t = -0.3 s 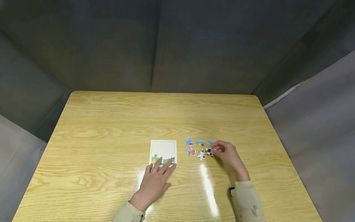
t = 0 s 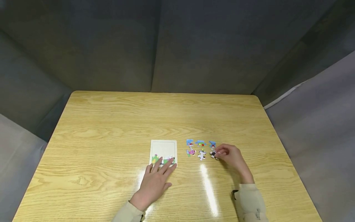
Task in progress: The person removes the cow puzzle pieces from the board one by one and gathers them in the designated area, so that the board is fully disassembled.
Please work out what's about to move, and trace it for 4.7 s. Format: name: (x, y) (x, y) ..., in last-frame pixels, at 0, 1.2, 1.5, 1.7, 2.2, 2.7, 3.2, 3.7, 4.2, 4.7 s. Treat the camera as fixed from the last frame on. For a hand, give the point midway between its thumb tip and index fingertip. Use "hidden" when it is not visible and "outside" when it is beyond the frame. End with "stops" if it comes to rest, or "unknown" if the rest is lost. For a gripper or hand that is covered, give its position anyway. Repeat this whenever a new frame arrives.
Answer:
green and yellow corner puzzle piece: (155, 159) (155, 159) (155, 159) (155, 159) (155, 159) (155, 159) (155, 160) (159, 156) (177, 155) (189, 161)
right hand: (220, 152) (218, 151) (209, 151) (201, 149) (169, 152) (160, 153) (159, 157) (164, 152) (181, 150) (194, 156)

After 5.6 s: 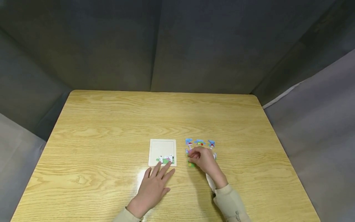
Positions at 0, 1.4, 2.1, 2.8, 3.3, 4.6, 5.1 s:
green edge puzzle piece with cow leg: (162, 160) (162, 160) (162, 160) (181, 155) (199, 159) (201, 163) (202, 163)
right hand: (194, 157) (165, 154) (167, 157) (185, 152) (203, 155) (201, 158) (181, 152)

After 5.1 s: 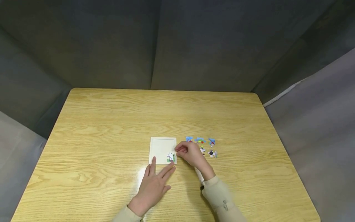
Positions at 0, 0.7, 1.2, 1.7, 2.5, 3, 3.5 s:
white and green corner puzzle piece: (171, 157) (171, 157) (170, 157) (170, 157) (170, 157) (173, 155) (192, 153)
right hand: (182, 151) (176, 152) (176, 153) (176, 154) (176, 154) (179, 151) (198, 150)

